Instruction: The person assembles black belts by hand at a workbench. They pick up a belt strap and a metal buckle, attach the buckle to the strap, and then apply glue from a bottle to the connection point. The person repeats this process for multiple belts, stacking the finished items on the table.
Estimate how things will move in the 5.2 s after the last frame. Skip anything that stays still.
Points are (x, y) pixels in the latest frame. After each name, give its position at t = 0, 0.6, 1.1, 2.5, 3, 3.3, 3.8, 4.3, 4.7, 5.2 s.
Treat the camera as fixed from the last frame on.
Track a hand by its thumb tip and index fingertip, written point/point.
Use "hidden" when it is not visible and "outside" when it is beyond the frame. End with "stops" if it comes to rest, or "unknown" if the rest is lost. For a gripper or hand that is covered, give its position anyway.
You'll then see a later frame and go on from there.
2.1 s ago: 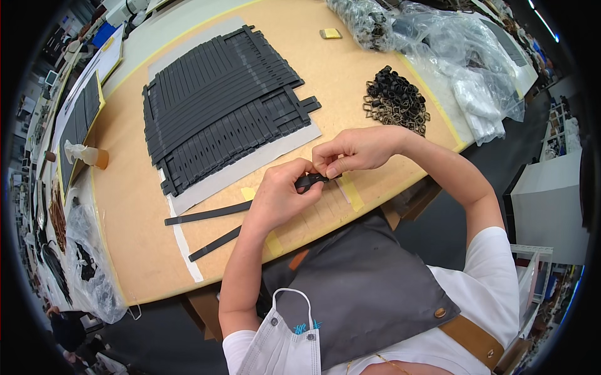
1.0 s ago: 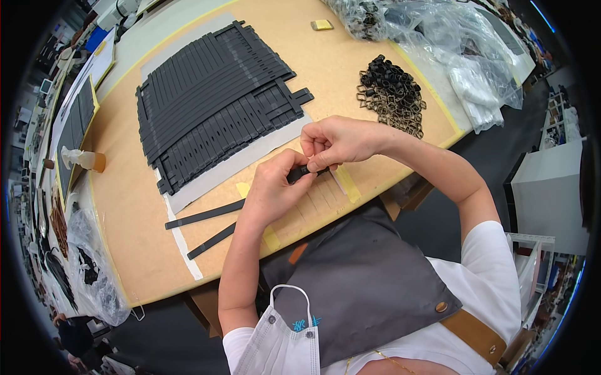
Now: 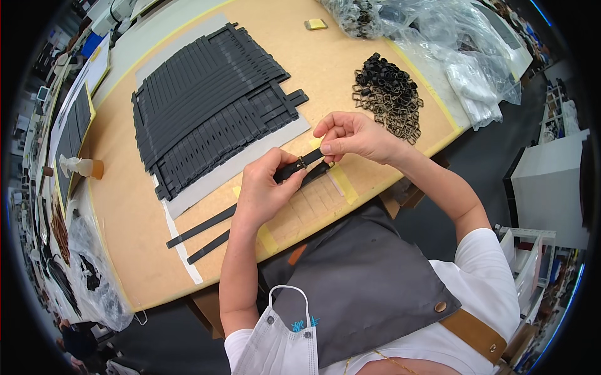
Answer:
black belt strap with buckle: (234, 210) (236, 204) (218, 216) (215, 214) (211, 219) (211, 222) (206, 224) (203, 224) (204, 223) (194, 225)
squeeze bottle of amber glue: (88, 168) (88, 168) (88, 168) (88, 202) (109, 224) (119, 224) (131, 220) (127, 227) (151, 147) (310, 99)
crumpled white tissue: (69, 165) (69, 165) (69, 165) (79, 187) (105, 212) (106, 208) (102, 220) stops
left hand: (301, 172)/(292, 165) (308, 168)/(300, 155) (290, 181)/(282, 170) (278, 191)/(266, 183) (273, 192)/(266, 184) (272, 193)/(265, 184) (267, 195)/(265, 185) (265, 198)/(262, 187) (266, 199)/(263, 187) (255, 199)/(250, 186)
right hand: (322, 149)/(317, 139) (316, 150)/(311, 141) (310, 137)/(310, 130) (75, 192)/(73, 188) (89, 223)/(99, 206) (92, 222)/(105, 215) (107, 206)/(102, 207) (138, 241)/(126, 226) (149, 170)/(157, 128) (334, 109)/(329, 86)

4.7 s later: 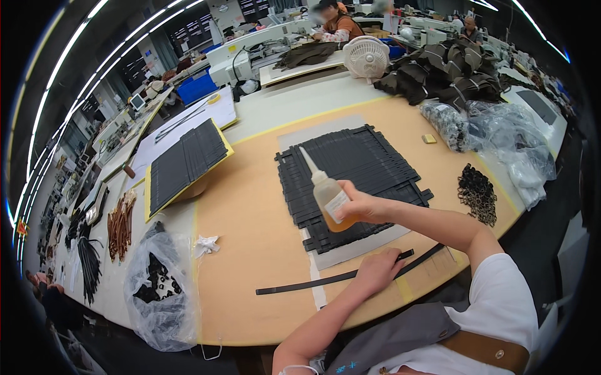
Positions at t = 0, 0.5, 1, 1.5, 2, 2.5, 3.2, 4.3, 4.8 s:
black belt strap with buckle: (338, 278) (337, 276) (336, 275) (350, 268) (358, 264) stops
squeeze bottle of amber glue: (332, 201) (448, 192) (463, 196) (453, 169) (454, 173) (453, 179) (452, 179) (453, 185) (451, 188)
left hand: (403, 263)/(398, 255) (397, 261)/(392, 252) (391, 256)/(387, 248) (399, 242)/(397, 232) (405, 238)/(403, 227) (404, 238)/(401, 229) stops
right hand: (336, 216)/(330, 189) (464, 198)/(456, 185) (474, 212)/(471, 183) (469, 162)/(454, 161) (471, 167)/(451, 162) (463, 176)/(447, 165) (462, 177)/(446, 167) (463, 187)/(448, 170) (461, 194)/(446, 175)

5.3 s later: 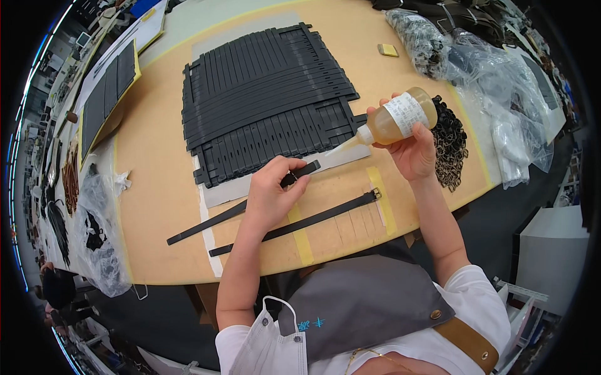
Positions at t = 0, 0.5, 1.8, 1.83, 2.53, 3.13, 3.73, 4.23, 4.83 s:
squeeze bottle of amber glue: (399, 117) (398, 117) (402, 112) (403, 112) (398, 124) (392, 123) stops
right hand: (416, 123)/(393, 95) (414, 123)/(392, 93) (410, 129)/(396, 92) (409, 130)/(398, 93) (406, 126)/(387, 105) (400, 120)/(383, 106) (398, 119)/(380, 108) (401, 116)/(378, 111) (396, 119)/(377, 112)

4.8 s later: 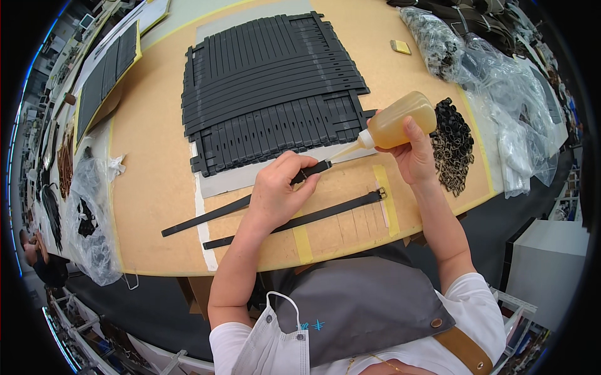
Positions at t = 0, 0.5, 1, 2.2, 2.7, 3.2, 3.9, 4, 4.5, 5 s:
black belt strap with buckle: (244, 202) (244, 203) (244, 202) (244, 203) (242, 207) (240, 207) (248, 199) (251, 195) (224, 203) (228, 205)
squeeze bottle of amber glue: (399, 121) (401, 119) (401, 120) (396, 122) (402, 121) (406, 117) (195, 137) (131, 174) (128, 173) (115, 141)
left hand: (315, 174)/(314, 165) (315, 174)/(314, 165) (315, 174)/(314, 165) (314, 174)/(314, 164) (315, 176)/(313, 165) (318, 176)/(315, 165) (335, 177)/(333, 163) (337, 172)/(335, 154) (339, 176)/(339, 167) (356, 186)/(357, 175)
right hand: (409, 118)/(388, 109) (411, 114)/(388, 108) (409, 115)/(389, 108) (405, 114)/(387, 110) (416, 110)/(384, 109) (420, 103)/(389, 105) (254, 54)/(225, 92) (165, 88)/(164, 129) (137, 146)/(133, 167) (134, 134)/(130, 145)

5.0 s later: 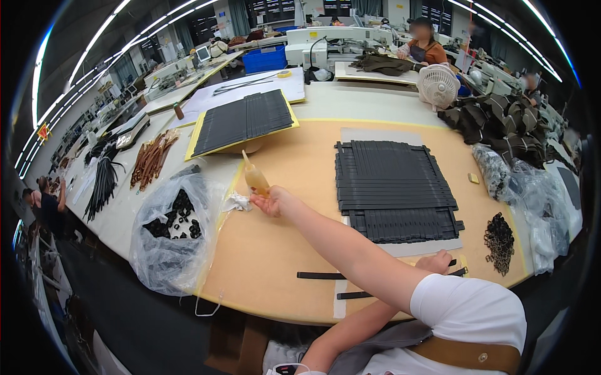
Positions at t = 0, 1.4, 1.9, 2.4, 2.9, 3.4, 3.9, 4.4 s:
black belt strap with buckle: (338, 277) (375, 273) (395, 274) (405, 270) (407, 264) stops
left hand: (444, 268)/(446, 261) (441, 265)/(441, 257) (453, 261)/(454, 249) (455, 263)/(454, 239) (446, 261)/(444, 245) (451, 261)/(451, 248) stops
right hand: (264, 186)/(257, 193) (459, 255)/(458, 250) (451, 252)/(451, 244) (454, 250)/(451, 240) (456, 247)/(454, 240) (454, 250)/(452, 241) (464, 235)/(455, 236) (454, 252)/(449, 244)

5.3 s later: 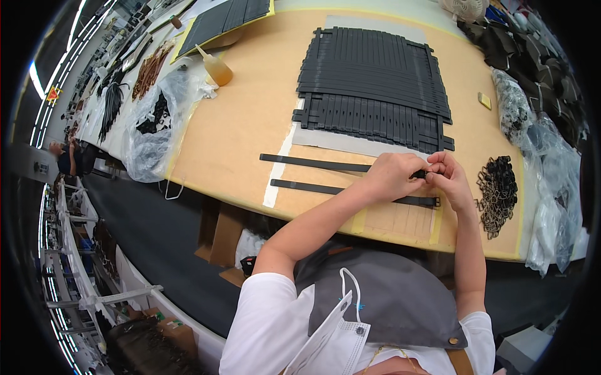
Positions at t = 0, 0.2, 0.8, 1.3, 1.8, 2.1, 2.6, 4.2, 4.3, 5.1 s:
black belt strap with buckle: (344, 167) (343, 161) (226, 96) (228, 94) (237, 87) stops
black belt strap with buckle: (338, 191) (338, 191) (338, 191) (338, 191) (338, 191) (365, 199) (340, 193) (349, 197) stops
left hand: (422, 182)/(424, 170) (413, 169)/(415, 156) (263, 51)/(257, 47) (262, 55)/(255, 52) (269, 46)/(256, 39) (362, 148)/(368, 136) (396, 210)/(399, 199) unknown
right hand: (428, 175)/(429, 160) (431, 171)/(431, 155) (446, 161)/(448, 147) (458, 155)/(460, 144) (467, 153)/(465, 144) (434, 204)/(434, 189) (425, 211)/(426, 196) (444, 89)/(442, 96) (445, 90)/(444, 96) (446, 92)/(448, 97)

